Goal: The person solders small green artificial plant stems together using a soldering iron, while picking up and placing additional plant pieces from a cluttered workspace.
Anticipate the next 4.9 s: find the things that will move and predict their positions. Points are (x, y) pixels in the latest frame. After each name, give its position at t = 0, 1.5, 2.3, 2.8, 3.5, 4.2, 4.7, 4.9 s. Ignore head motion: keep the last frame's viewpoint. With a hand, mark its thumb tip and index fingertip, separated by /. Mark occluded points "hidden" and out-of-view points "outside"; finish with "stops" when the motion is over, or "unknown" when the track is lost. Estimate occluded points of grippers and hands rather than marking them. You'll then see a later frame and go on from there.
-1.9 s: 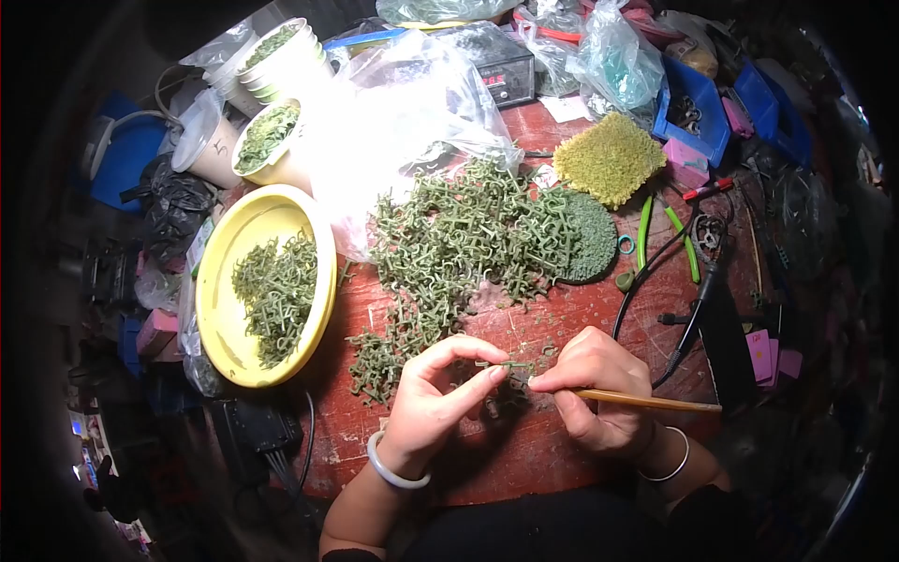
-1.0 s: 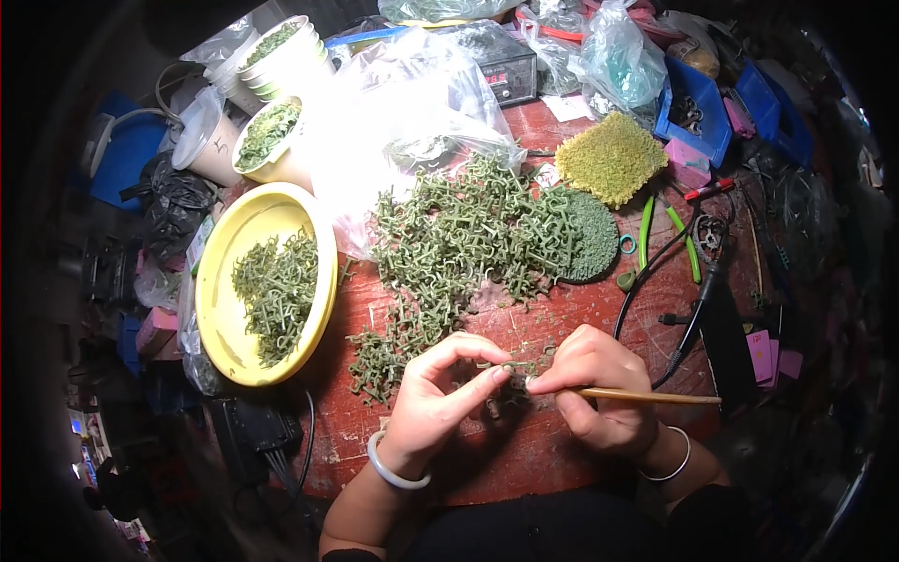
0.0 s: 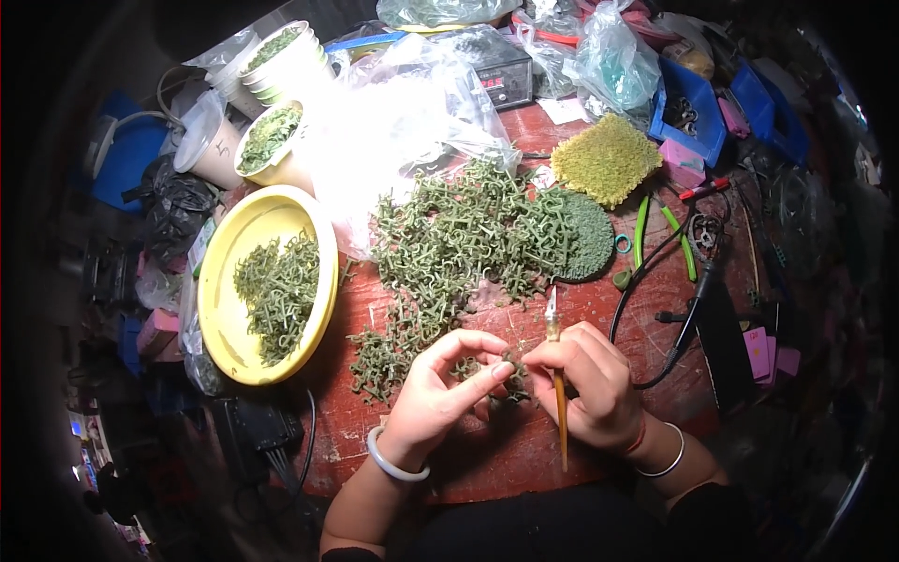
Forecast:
wooden-handled craft knife: (559, 382) (587, 409) (591, 406) (593, 404) (599, 399) (603, 397) (605, 385) (607, 380)
left hand: (502, 368)/(500, 347) (494, 371)/(490, 355) (493, 371)/(492, 354) (493, 371)/(494, 354) (494, 374)/(495, 358) stops
right hand: (539, 371)/(536, 355) (546, 387)/(533, 378) unknown

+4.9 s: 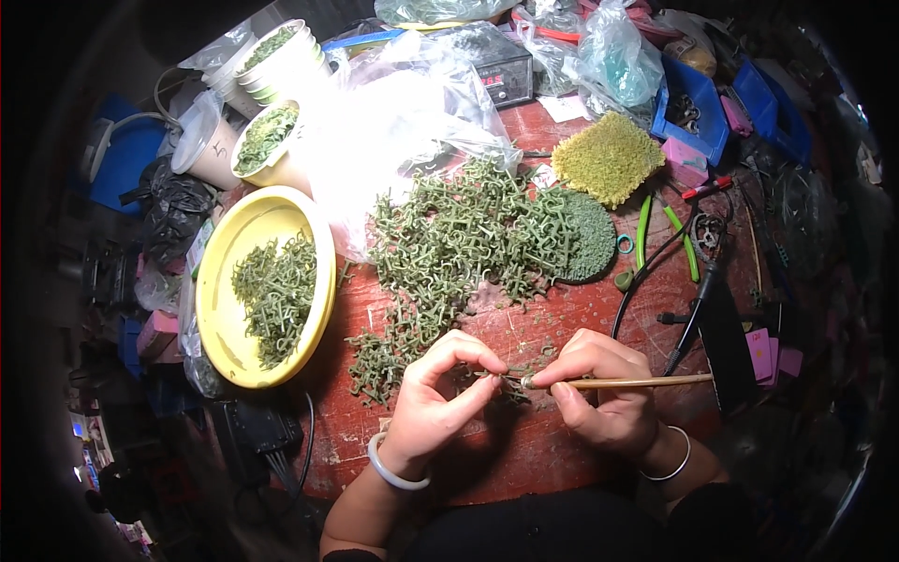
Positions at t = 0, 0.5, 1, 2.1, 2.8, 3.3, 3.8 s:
wooden-handled craft knife: (608, 384) (609, 374) (575, 395) (592, 387) (612, 377) (608, 353) (615, 370)
right hand: (553, 389)/(544, 379) (556, 383)/(545, 376) (531, 376)/(538, 356) (537, 374)/(541, 349) (561, 375)/(549, 367) (566, 369)/(550, 366) (560, 377)/(549, 370)

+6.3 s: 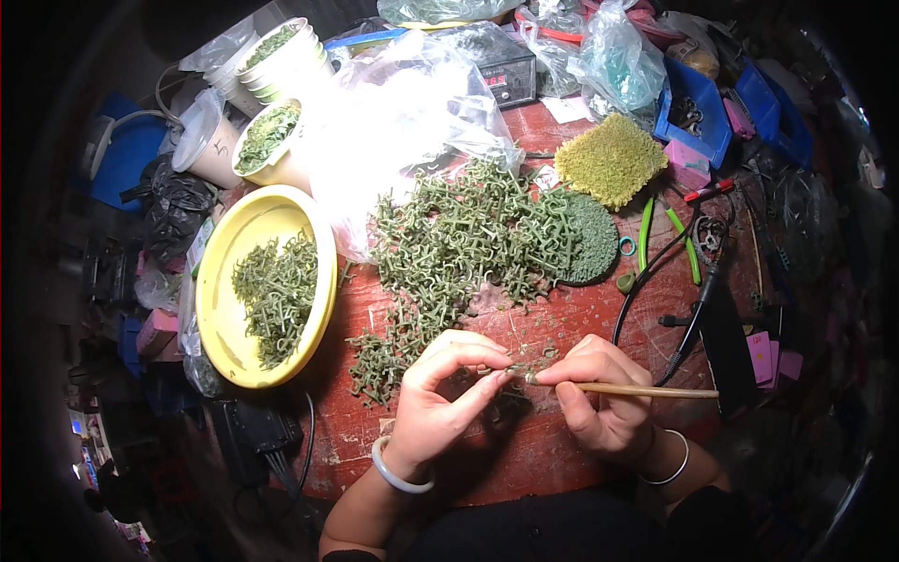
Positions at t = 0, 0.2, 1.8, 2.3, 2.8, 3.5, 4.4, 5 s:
wooden-handled craft knife: (612, 389) (614, 389) (617, 384) (616, 385) (613, 390) (614, 388) (575, 397) (579, 392)
right hand: (557, 385)/(548, 374) (558, 382)/(549, 371) (559, 382)/(551, 371) (560, 383)/(550, 372) (555, 388)/(546, 377) (560, 382)/(551, 371) (538, 375)/(540, 361) (539, 369)/(543, 358)

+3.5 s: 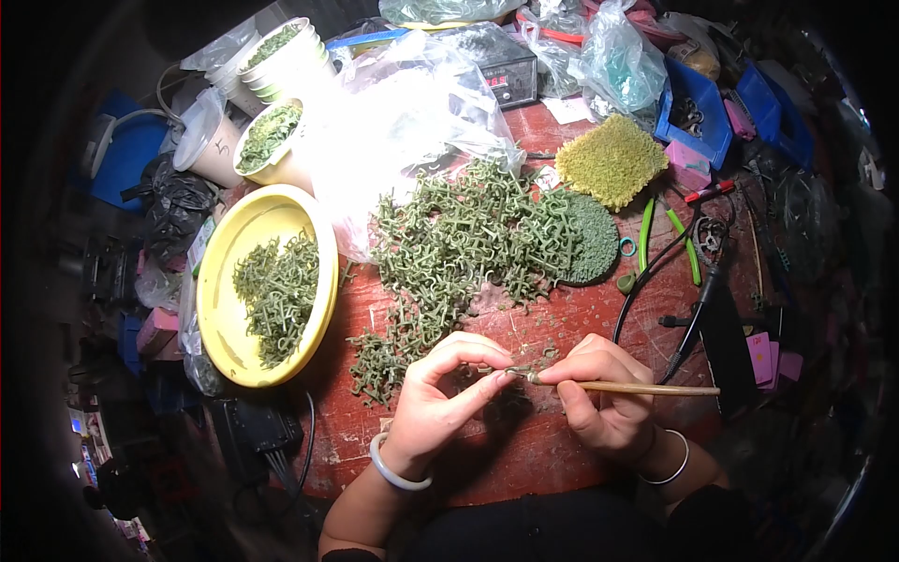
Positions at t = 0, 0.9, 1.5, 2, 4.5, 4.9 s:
wooden-handled craft knife: (614, 388) (574, 396) (579, 392) (576, 392) (615, 376) (612, 381)
left hand: (506, 380)/(505, 365) (509, 389)/(511, 358) (510, 388)/(515, 345) (508, 394)/(517, 369) unknown
right hand: (560, 382)/(551, 371) (538, 375)/(540, 361) (539, 369)/(543, 358) (535, 374)/(538, 361) (555, 384)/(549, 374) (552, 386)/(546, 377)

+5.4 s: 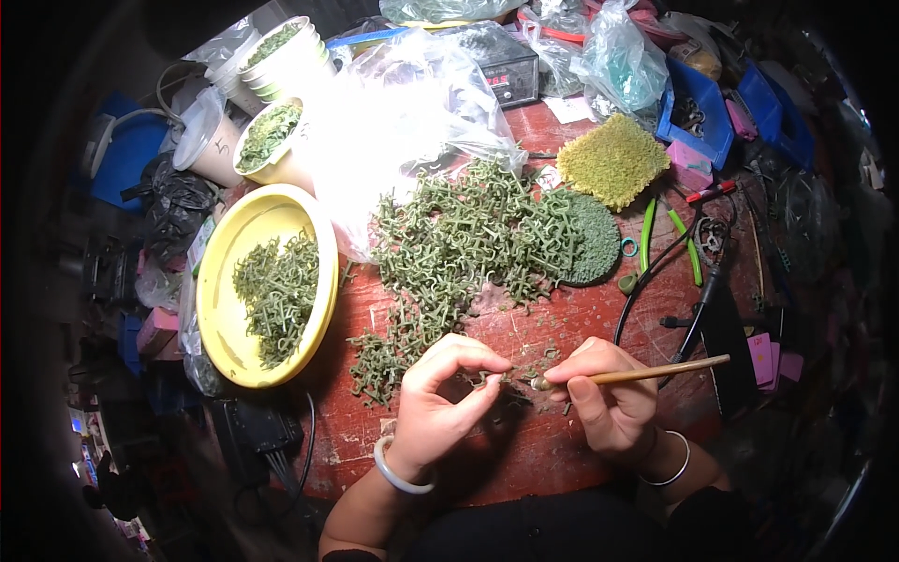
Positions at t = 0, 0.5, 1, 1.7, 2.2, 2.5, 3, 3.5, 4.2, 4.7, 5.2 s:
wooden-handled craft knife: (625, 375) (596, 433) (576, 445) (585, 439) (619, 389) (618, 381) (615, 387) (611, 396) (607, 405) (599, 418) (602, 421)
right hand: (562, 383)/(554, 376) (549, 410)/(533, 397) (541, 416)/(523, 403) (545, 423)/(527, 408) (558, 390)/(552, 379) (558, 387)/(551, 378) (556, 394)/(549, 383) (551, 397)/(545, 387) (552, 393)/(544, 382) (542, 406)/(534, 392) (544, 406)/(538, 391)

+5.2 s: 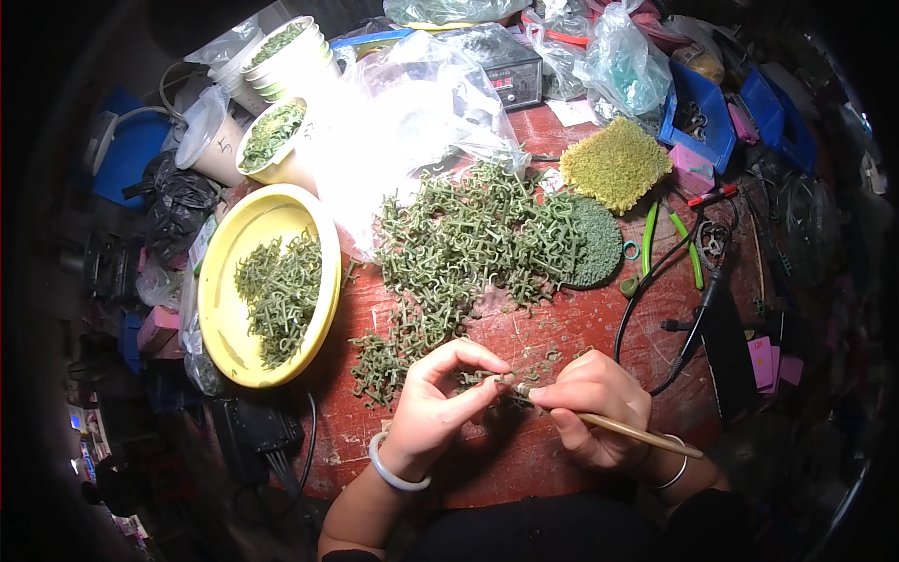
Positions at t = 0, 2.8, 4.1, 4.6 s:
wooden-handled craft knife: (603, 423) (614, 390) (559, 401) (573, 397)
right hand: (546, 407)/(539, 393) (556, 392)/(548, 385) (530, 395)/(532, 375) (539, 380)/(542, 370)

